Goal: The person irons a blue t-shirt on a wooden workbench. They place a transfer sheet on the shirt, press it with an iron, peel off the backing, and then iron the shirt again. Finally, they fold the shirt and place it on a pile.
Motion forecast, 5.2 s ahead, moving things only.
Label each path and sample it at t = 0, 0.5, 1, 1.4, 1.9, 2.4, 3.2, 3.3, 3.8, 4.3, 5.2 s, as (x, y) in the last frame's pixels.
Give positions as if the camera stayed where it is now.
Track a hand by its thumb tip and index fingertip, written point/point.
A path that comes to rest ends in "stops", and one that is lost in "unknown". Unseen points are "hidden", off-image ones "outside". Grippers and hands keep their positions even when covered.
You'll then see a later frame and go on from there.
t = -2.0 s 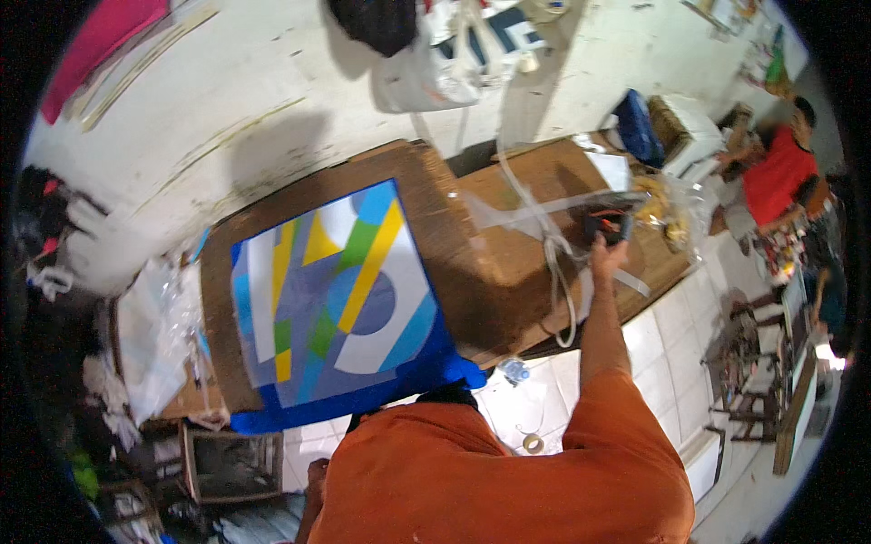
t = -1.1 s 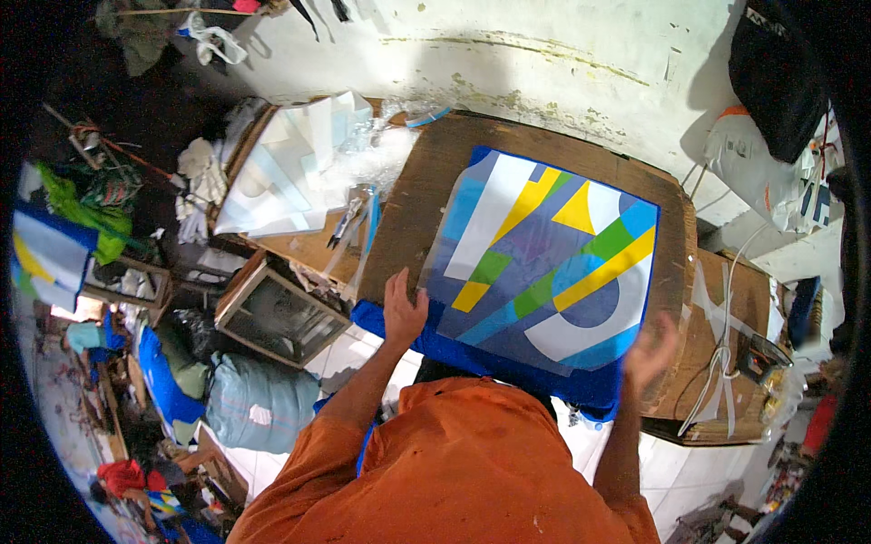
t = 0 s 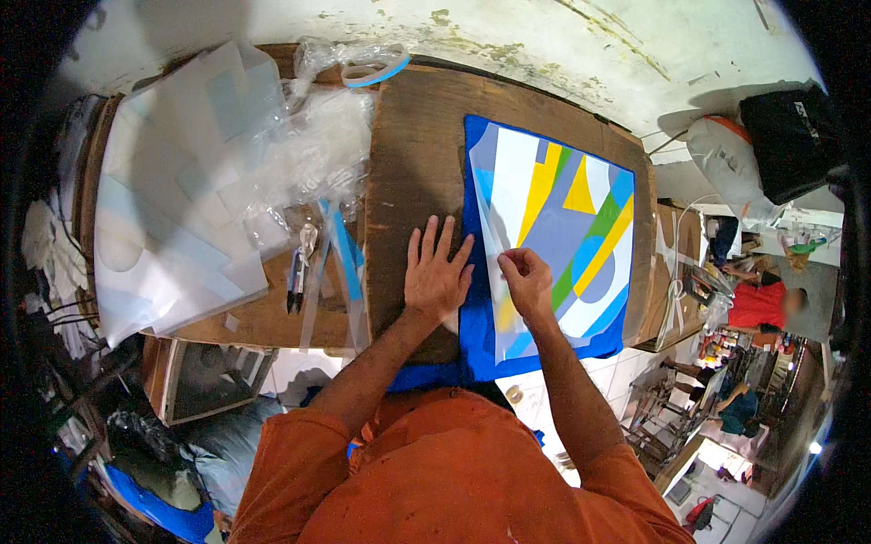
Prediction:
left hand: (468, 267)/(469, 237) (467, 216)/(459, 186) (472, 211)/(467, 205) (471, 210)/(455, 193) (466, 211)/(450, 191) (472, 201)/(462, 202) (470, 205)/(455, 205) (469, 205)/(454, 205) (451, 238)/(444, 213) (448, 260)/(442, 230) (455, 301)/(430, 283)
right hand: (499, 257)/(502, 257) (505, 260)/(507, 261) (515, 262)/(516, 261) (517, 264)/(518, 263) (506, 264)/(505, 264) (521, 269)/(520, 267) (504, 262)/(503, 261) (517, 251)/(527, 240) (461, 230)/(474, 185) (454, 231)/(460, 177) (453, 233)/(462, 171)

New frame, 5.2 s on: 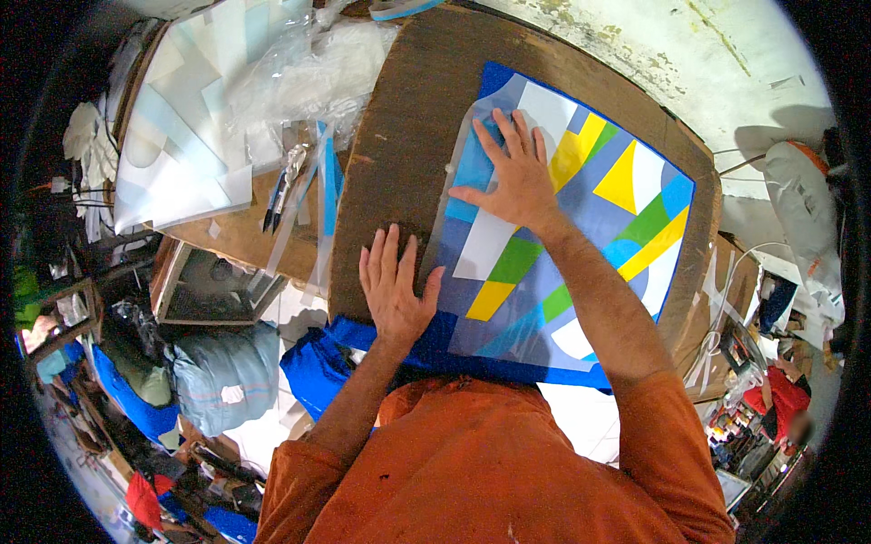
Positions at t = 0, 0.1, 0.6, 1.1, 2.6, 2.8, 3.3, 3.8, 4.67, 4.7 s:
blue t-shirt with geometric print: (558, 238) (558, 238) (551, 240) (558, 236) (583, 253) (578, 263) (565, 263) stops
clear transfer sheet: (555, 234) (555, 234) (568, 237) (580, 238) (610, 263) (604, 276) (591, 281) (589, 290) (574, 297) (575, 298)
left hand: (439, 267)/(414, 237) (437, 280)/(411, 263) (433, 262)/(426, 255) (461, 217)/(447, 215) (550, 273)/(558, 254) (539, 292)/(551, 271) (512, 302)/(528, 285) (512, 293)/(523, 277) stops
right hand: (457, 189)/(481, 122) (464, 180)/(496, 121) (475, 242)/(488, 225) (518, 249)/(524, 236) (581, 196)/(606, 180) (582, 192)/(594, 189) (574, 190)/(583, 194) (605, 227)/(602, 227) (573, 256)/(569, 259) (565, 262)/(559, 266)

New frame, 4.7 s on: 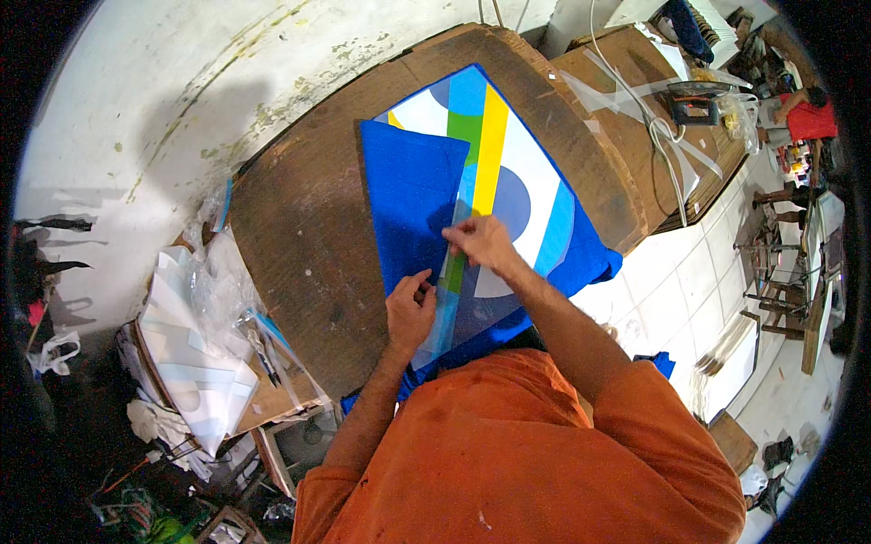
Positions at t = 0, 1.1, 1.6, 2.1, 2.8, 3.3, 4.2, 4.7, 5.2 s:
left hand: (430, 289)/(428, 272) (445, 254)/(455, 230) (451, 256)/(459, 229) (452, 254)/(457, 228) (447, 264)/(437, 252) (446, 267)/(443, 260) (449, 267)/(448, 259) (449, 281)/(443, 274) (445, 278)/(443, 273)
right hand: (445, 236)/(454, 239) (446, 276)/(451, 279) (455, 277)/(459, 281) (465, 271)/(468, 253) (468, 243)/(465, 207) (475, 219)/(467, 214) (477, 217)/(470, 210) (479, 228)/(465, 216) (479, 225)/(465, 214)

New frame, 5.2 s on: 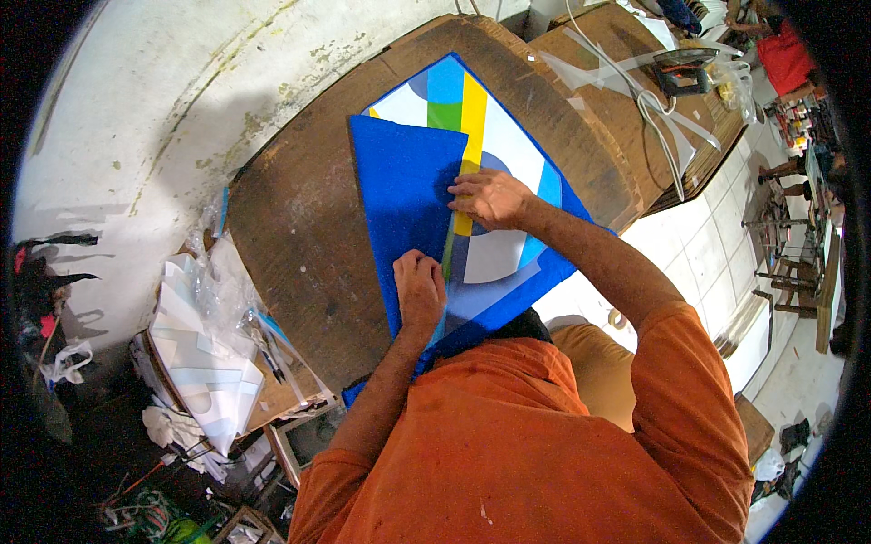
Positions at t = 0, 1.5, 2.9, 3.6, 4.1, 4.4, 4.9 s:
black and silver clothes iron: (683, 71) (683, 71) (683, 71) (683, 71) (684, 75) (678, 67) (491, 195)
left hand: (436, 267)/(434, 263) (438, 255)/(440, 250) (436, 260)/(445, 219) (435, 262)/(447, 219) (432, 266)/(442, 222) (433, 265)/(444, 222) (440, 264)/(454, 216)
right hand: (468, 213)/(454, 203) (470, 210)/(449, 198) (476, 201)/(457, 193) (636, 174)/(636, 170) (686, 81)/(691, 88) (680, 67)/(688, 60) (506, 208)/(503, 183)

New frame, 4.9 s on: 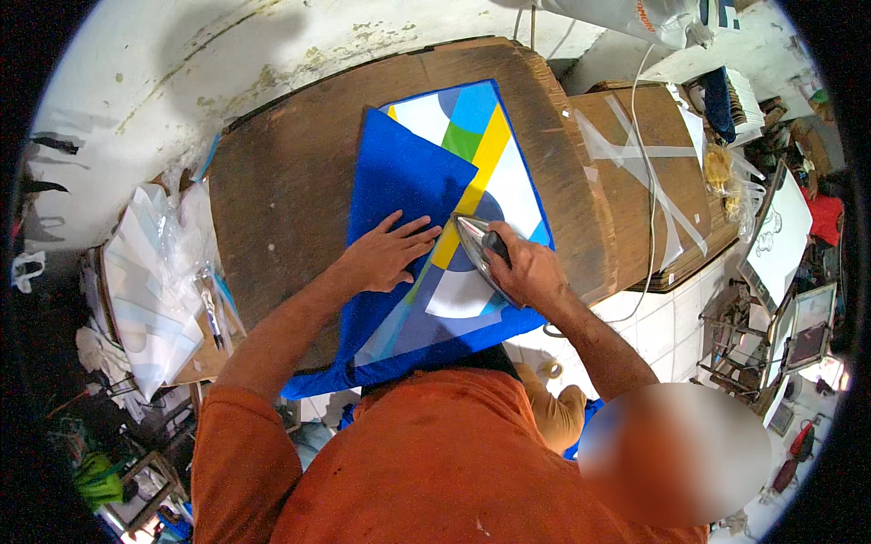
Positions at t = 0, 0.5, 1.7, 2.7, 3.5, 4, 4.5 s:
black and silver clothes iron: (487, 253) (477, 252) (467, 268) (438, 281) (422, 296) (409, 304) (408, 300)
right hand: (490, 253)/(495, 228) (483, 250)/(488, 226) (478, 261)/(489, 238) (458, 267)/(471, 249) (451, 285)/(466, 268) (440, 293)/(458, 277) (436, 291)/(455, 279)

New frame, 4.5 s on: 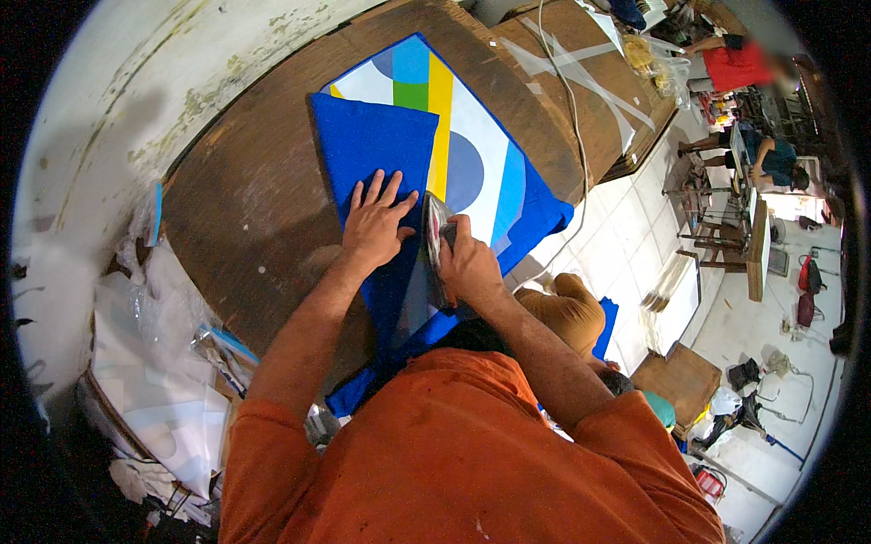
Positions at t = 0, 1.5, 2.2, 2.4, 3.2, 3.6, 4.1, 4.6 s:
black and silver clothes iron: (438, 248) (433, 265) (440, 229) (442, 229) (597, 137) (623, 88) (617, 93) (628, 91)
left hand: (409, 231)/(415, 193) (408, 231)/(416, 193) (405, 233)/(416, 192) (404, 232)/(416, 192) (407, 235)/(392, 199) (402, 246)/(380, 221) (407, 240)/(389, 226) (409, 263)/(382, 241)
right hand: (441, 241)/(453, 223) (441, 262)/(455, 243) (442, 214)/(457, 203) (441, 212)/(458, 202) (610, 137)/(612, 128) (632, 101)/(638, 94) (622, 100)/(623, 97) (610, 121)/(624, 114)

